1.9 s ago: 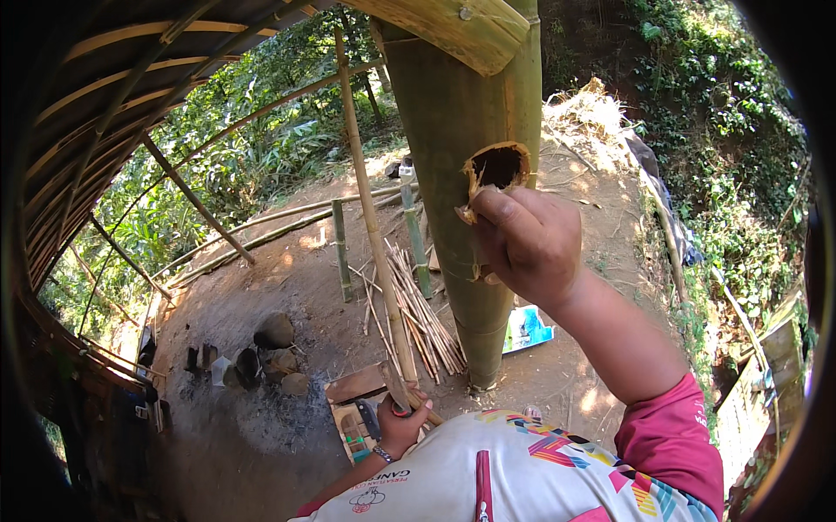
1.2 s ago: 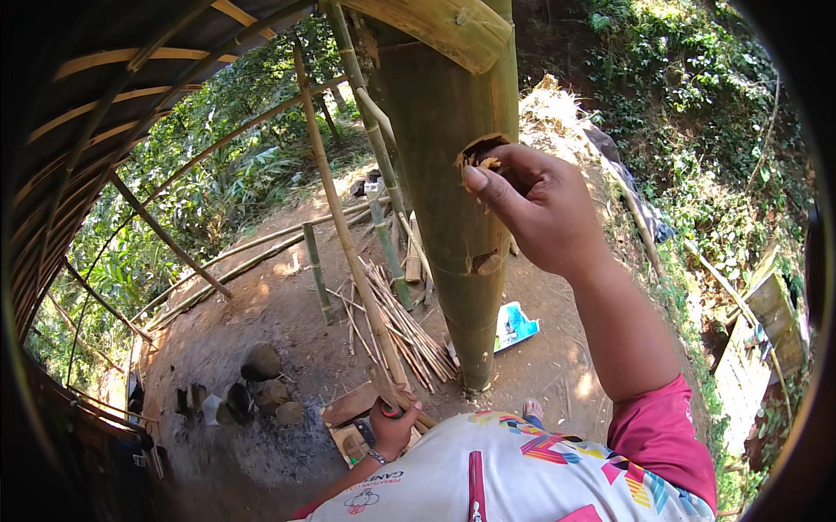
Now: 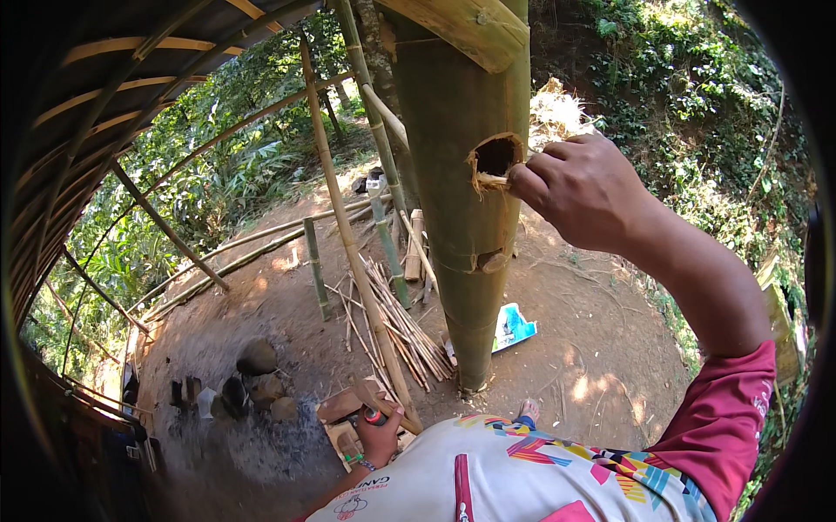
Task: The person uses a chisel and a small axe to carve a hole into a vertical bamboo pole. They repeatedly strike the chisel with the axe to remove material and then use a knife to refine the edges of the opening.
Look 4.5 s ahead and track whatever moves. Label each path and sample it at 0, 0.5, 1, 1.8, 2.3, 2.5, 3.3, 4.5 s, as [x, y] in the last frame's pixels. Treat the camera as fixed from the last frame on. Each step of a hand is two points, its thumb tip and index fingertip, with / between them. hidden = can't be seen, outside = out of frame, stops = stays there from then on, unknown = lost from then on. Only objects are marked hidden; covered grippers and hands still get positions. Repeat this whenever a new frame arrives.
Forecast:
chisel with red and black handle: [374, 416] [362, 410] [393, 397] [384, 406] [384, 407] [382, 407] [388, 392] [523, 348]
small axe with wooden handle: [384, 407] [376, 405] [405, 394] [402, 407] [401, 409] [399, 407] [395, 384] [628, 353]
left hand: [399, 409]/[384, 398] [387, 403]/[375, 395] [419, 394]/[408, 382] [408, 402]/[396, 390] [408, 403]/[397, 392] [406, 404]/[395, 394] [422, 384]/[406, 360] [591, 397]/[607, 371]
right hand: [527, 186]/[533, 181] [576, 180]/[592, 165] [520, 176]/[509, 161] [507, 176]/[504, 166] [507, 171]/[517, 173] [501, 177]/[522, 191] [492, 319]/[489, 286] [561, 375]/[568, 348]

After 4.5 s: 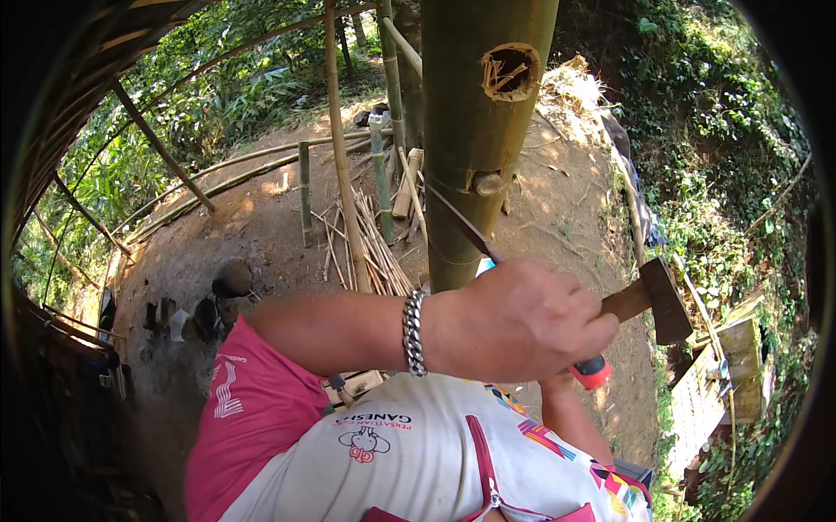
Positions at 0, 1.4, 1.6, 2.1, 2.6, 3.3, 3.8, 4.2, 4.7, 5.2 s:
chisel with red and black handle: [509, 277] [563, 192] [569, 189] [561, 186] [542, 183] [542, 170] [539, 163] stops
small axe with wooden handle: [620, 307] [611, 357] [617, 358] [615, 373] [600, 357] [573, 308] [550, 296] [588, 326] [577, 340] [539, 297]
left hand: [574, 347]/[596, 321] [605, 282]/[613, 273] [615, 275]/[619, 264] [610, 255]/[606, 249] [585, 251]/[584, 243] [589, 238]/[586, 231] [583, 236]/[582, 229] [582, 236]/[582, 229] [572, 224]/[577, 219] [576, 229]/[579, 221]
right hand: [541, 326]/[552, 299] [551, 354]/[579, 317] [564, 358]/[592, 322] [579, 366]/[595, 341] [545, 341]/[558, 334] [514, 321]/[526, 313] [513, 314]/[521, 306] [553, 317]/[561, 314] [529, 330]/[536, 326] [485, 325]/[494, 316]

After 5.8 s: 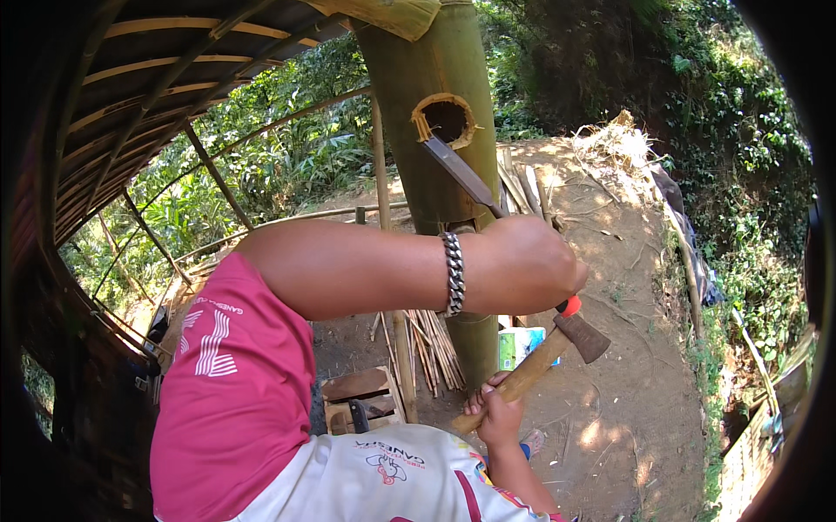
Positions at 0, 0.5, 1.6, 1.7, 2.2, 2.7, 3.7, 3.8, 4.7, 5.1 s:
chisel with red and black handle: [499, 215] [498, 259] [563, 152] [572, 152] [543, 82] [532, 86] [531, 81] [531, 82] [525, 77] [521, 76]
small axe with wooden handle: [536, 365] [574, 389] [592, 367] [597, 358] [618, 312] [618, 294] [745, 168] [772, 175] [763, 148] [752, 133]
left hand: [544, 288]/[549, 276] [528, 346]/[529, 331] [673, 251]/[661, 223] [690, 236]/[686, 217] [676, 80]/[670, 76] [673, 86]/[660, 75] [649, 55]/[632, 58] [647, 54]/[629, 56] [633, 38]/[614, 35] [628, 43]/[611, 34]
right hand: [481, 387]/[491, 380] [540, 400]/[548, 394] [557, 390]/[565, 381] [567, 381]/[575, 371] [592, 349]/[596, 338] [588, 339]/[590, 328] [756, 224]/[736, 182] [768, 214]/[749, 173] [745, 186]/[723, 158] [750, 160]/[725, 133]

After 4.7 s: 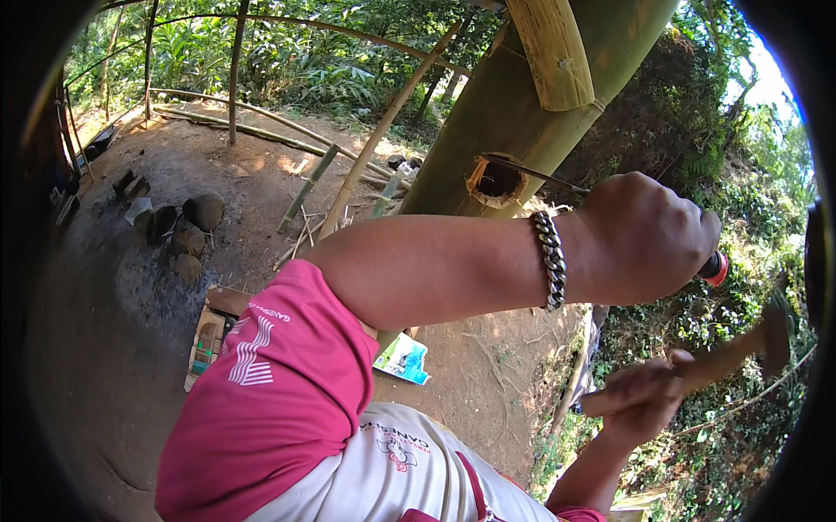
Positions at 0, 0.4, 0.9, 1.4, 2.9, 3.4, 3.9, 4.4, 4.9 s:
chisel with red and black handle: [588, 196] [587, 192] [572, 220] [456, 392] [354, 275] [375, 215] [371, 212] [365, 244] [364, 225]
small axe with wooden handle: [703, 368] [704, 351] [696, 362] [645, 365] [548, 351] [538, 331] [552, 181] [546, 152] [541, 168]
left hand: [686, 245]/[676, 232] [679, 243]/[675, 228] [651, 279]/[650, 263] [500, 357]/[486, 331] [372, 290]/[361, 276] [402, 229]/[390, 216] [405, 222]/[395, 216] [395, 258]/[387, 248] [395, 241]/[387, 231]
right hand: [670, 380]/[668, 349] [687, 365]/[684, 334] [685, 372]/[686, 343] [637, 371]/[631, 351] [526, 359]/[526, 350] [473, 335]/[481, 320] [466, 211]/[482, 206] [474, 187]/[487, 187] [472, 209]/[483, 191]

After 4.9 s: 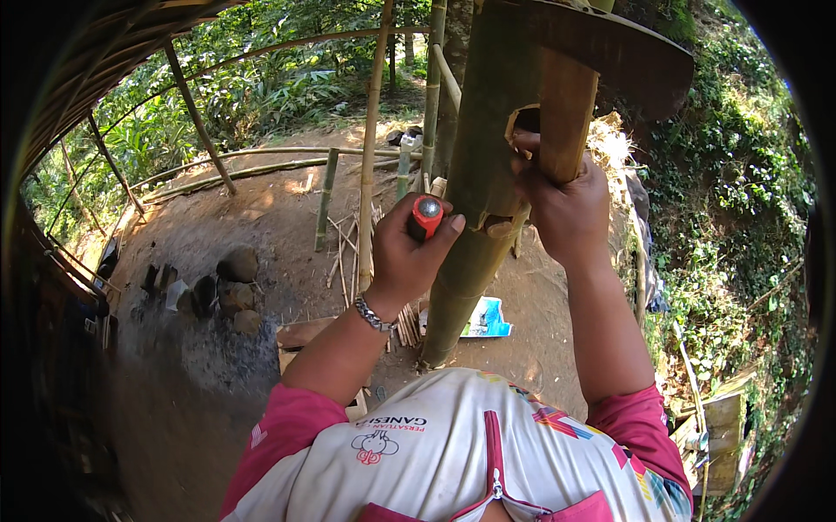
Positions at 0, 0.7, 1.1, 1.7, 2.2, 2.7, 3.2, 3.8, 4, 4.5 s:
chisel with red and black handle: [425, 218] [330, 317] [380, 426] [338, 482] [343, 463] [329, 386] [332, 390] [320, 388] stops
small axe with wooden handle: [570, 104] [505, 301] [430, 374] [345, 484] [327, 414] [332, 404] [336, 403] [327, 399] stops
small knife with black handle: hidden hidden [329, 362] [329, 362] [338, 351] hidden hidden hidden hidden [360, 356]
left hand: [457, 220]/[445, 214] [345, 296]/[343, 306] [389, 419]/[378, 421] [343, 476]/[338, 478] [346, 448]/[340, 447] [331, 382]/[328, 380] [334, 379]/[330, 378] [335, 396]/[324, 392] [358, 429]/[353, 431] [305, 400]/[304, 401]
right hand: [520, 164]/[521, 143] [509, 340]/[506, 331] [451, 386]/[444, 381] [362, 420]/[362, 418] [340, 352]/[344, 340] [378, 360]/[375, 347] [495, 398]/[496, 398] [452, 406]/[447, 398] [448, 413]/[447, 407] [375, 374]/[365, 365]

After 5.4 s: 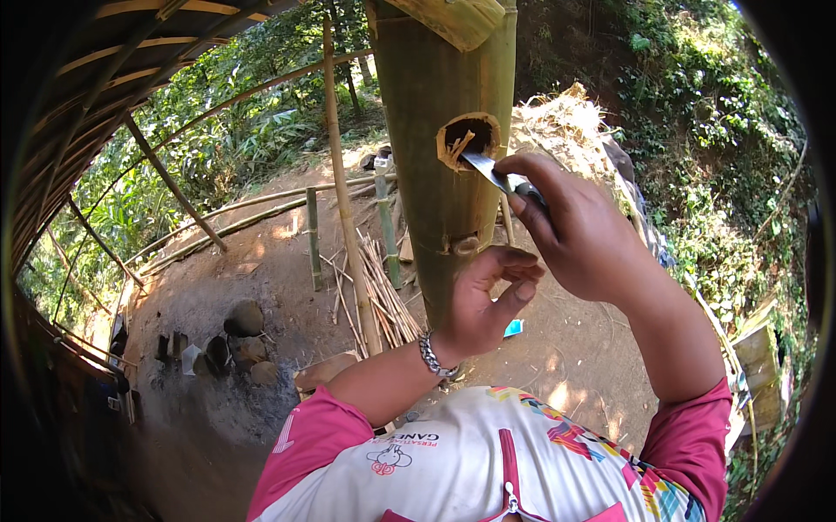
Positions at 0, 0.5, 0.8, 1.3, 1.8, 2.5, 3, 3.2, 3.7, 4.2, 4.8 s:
small knife with black handle: [503, 180] [470, 177] [473, 169] [469, 173] [476, 170] [480, 181] [482, 165] [478, 168] [523, 181] [573, 288] [536, 241]
left hand: [525, 288]/[526, 261] [478, 239]/[413, 175] [477, 237]/[418, 177] [481, 236]/[418, 180] [479, 227]/[415, 173] [475, 223]/[415, 173] [480, 226]/[420, 177] [478, 232]/[417, 181] [470, 236]/[411, 184] [438, 167]/[456, 136] [416, 157]/[414, 152]
right hand: [517, 201]/[514, 175] [499, 208]/[519, 180] [543, 187]/[548, 178] [547, 202]/[539, 196] [551, 211]/[544, 204] [547, 220]/[545, 215] [543, 199]/[537, 186] [550, 206]/[536, 189] [563, 208]/[560, 200] [569, 303]/[576, 294] [531, 263]/[505, 262]

